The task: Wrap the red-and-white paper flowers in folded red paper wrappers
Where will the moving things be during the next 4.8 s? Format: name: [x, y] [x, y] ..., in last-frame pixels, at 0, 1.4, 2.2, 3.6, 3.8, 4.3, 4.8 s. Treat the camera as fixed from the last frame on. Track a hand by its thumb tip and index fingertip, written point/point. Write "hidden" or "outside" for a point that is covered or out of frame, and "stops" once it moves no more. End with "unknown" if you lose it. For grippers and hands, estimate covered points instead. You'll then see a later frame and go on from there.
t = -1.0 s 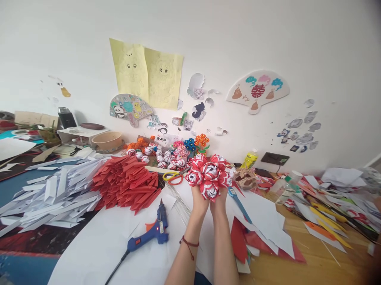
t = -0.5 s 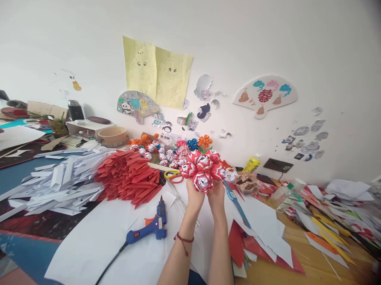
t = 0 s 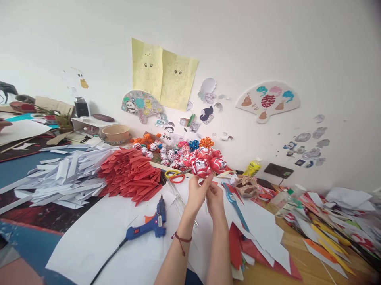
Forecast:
red-and-white paper flower bouquet: [204, 162] [215, 163] [215, 168] [206, 143] [197, 135] [204, 140] [203, 139]
left hand: [209, 176]/[208, 176] [195, 198]/[201, 208] [197, 204]/[203, 217] [183, 221]/[184, 211] [186, 167]/[190, 169] [197, 169]/[199, 176] [195, 169]/[198, 175]
right hand: [204, 184]/[200, 181] [201, 182]/[196, 186] [208, 181]/[202, 183] [197, 158]/[196, 164] [187, 154]/[186, 162] [193, 158]/[193, 166] [192, 158]/[191, 165]

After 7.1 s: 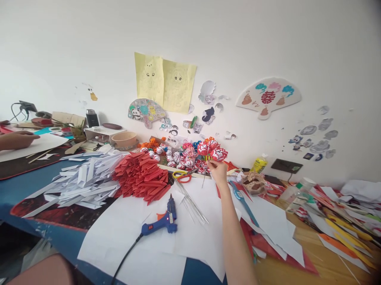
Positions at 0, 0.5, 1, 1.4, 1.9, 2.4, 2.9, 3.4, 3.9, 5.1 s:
red-and-white paper flower bouquet: [212, 150] [211, 151] [212, 152] [215, 156] [235, 150] [246, 153] [256, 154] [258, 154] [253, 153] [253, 155]
red-and-yellow handled scissors: [183, 176] [183, 176] [183, 176] [183, 176] [183, 176] [187, 174] [181, 174] [195, 198] [197, 192] [196, 185]
right hand: [206, 161]/[206, 162] [206, 162]/[205, 163] [206, 165]/[207, 168] [209, 165]/[210, 168] [223, 156]/[219, 159] [232, 155]/[231, 155] [239, 154]/[240, 155] [241, 152]/[240, 154] [236, 152]/[235, 154] [232, 154]/[233, 155]

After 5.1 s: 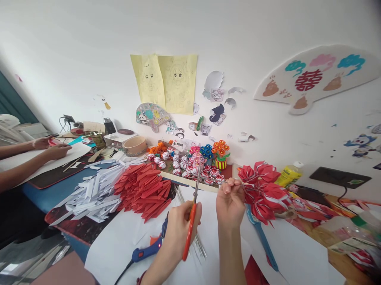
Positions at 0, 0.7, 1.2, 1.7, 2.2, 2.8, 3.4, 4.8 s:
red-and-white paper flower bouquet: [264, 190] [270, 192] [274, 192] [276, 190] [277, 192] [279, 192] [281, 192] [288, 198]
red-and-yellow handled scissors: [193, 208] [202, 208] [205, 208] [208, 206] [207, 203] [208, 205] [208, 207] [210, 203]
left hand: [203, 204]/[199, 221] [209, 197]/[206, 218] [210, 198]/[209, 217] [214, 197]/[212, 215] [215, 196]/[210, 214] [215, 195]/[212, 216] [217, 198]/[213, 214] [217, 192]/[215, 211]
right hand: [232, 185]/[235, 185] [242, 184]/[240, 186] [244, 183]/[241, 185] [244, 183]/[242, 185] [246, 183]/[243, 186] [248, 183]/[245, 186] [250, 184]/[247, 187] [252, 185]/[250, 190]

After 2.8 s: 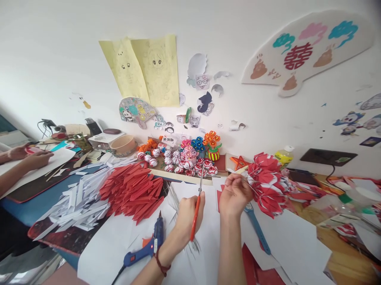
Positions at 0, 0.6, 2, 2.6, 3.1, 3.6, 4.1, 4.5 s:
red-and-white paper flower bouquet: [267, 183] [268, 184] [275, 189] [275, 184] [252, 158] [230, 178] [221, 207] [216, 209]
red-and-yellow handled scissors: [198, 202] [198, 204] [199, 200] [195, 197] [196, 197] [197, 215] [189, 216] [189, 216]
left hand: [204, 191]/[201, 213] [206, 194]/[202, 211] [205, 188]/[205, 207] [200, 183]/[204, 207] [201, 198]/[194, 201] [190, 218]/[193, 214] [197, 251]/[202, 249] [199, 265]/[204, 264]
right hand: [235, 177]/[233, 180] [237, 177]/[234, 180] [239, 178]/[237, 183] [245, 177]/[241, 180] [229, 175]/[225, 177] [217, 194]/[216, 196] [199, 234]/[198, 230] [197, 247]/[194, 236]

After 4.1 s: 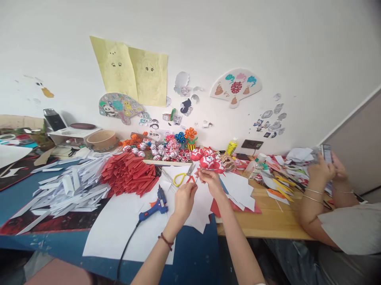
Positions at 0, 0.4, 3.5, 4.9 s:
red-and-white paper flower bouquet: [207, 160] [206, 158] [195, 161] [253, 154]
left hand: [196, 187]/[198, 187] [199, 189]/[201, 191] [181, 174]/[181, 168] [204, 201]/[212, 204]
right hand: [199, 172]/[196, 174] [200, 173]/[196, 174] [191, 167]/[192, 166] [236, 165]/[239, 169]

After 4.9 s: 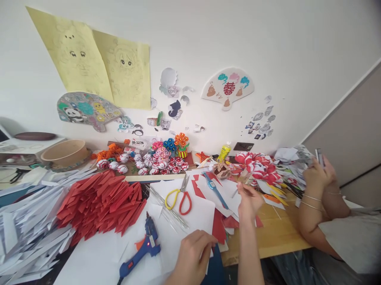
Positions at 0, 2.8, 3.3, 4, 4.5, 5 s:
red-and-white paper flower bouquet: [257, 168] [161, 162] [155, 165] [159, 168] stops
blue hot glue gun: [146, 247] [146, 247] [146, 247] [146, 247] [146, 246] [142, 256]
right hand: [239, 182]/[241, 185] [170, 166]/[171, 169] [163, 172]/[165, 173] [176, 181]/[173, 181] [159, 206]/[157, 209] [151, 210]/[151, 212]

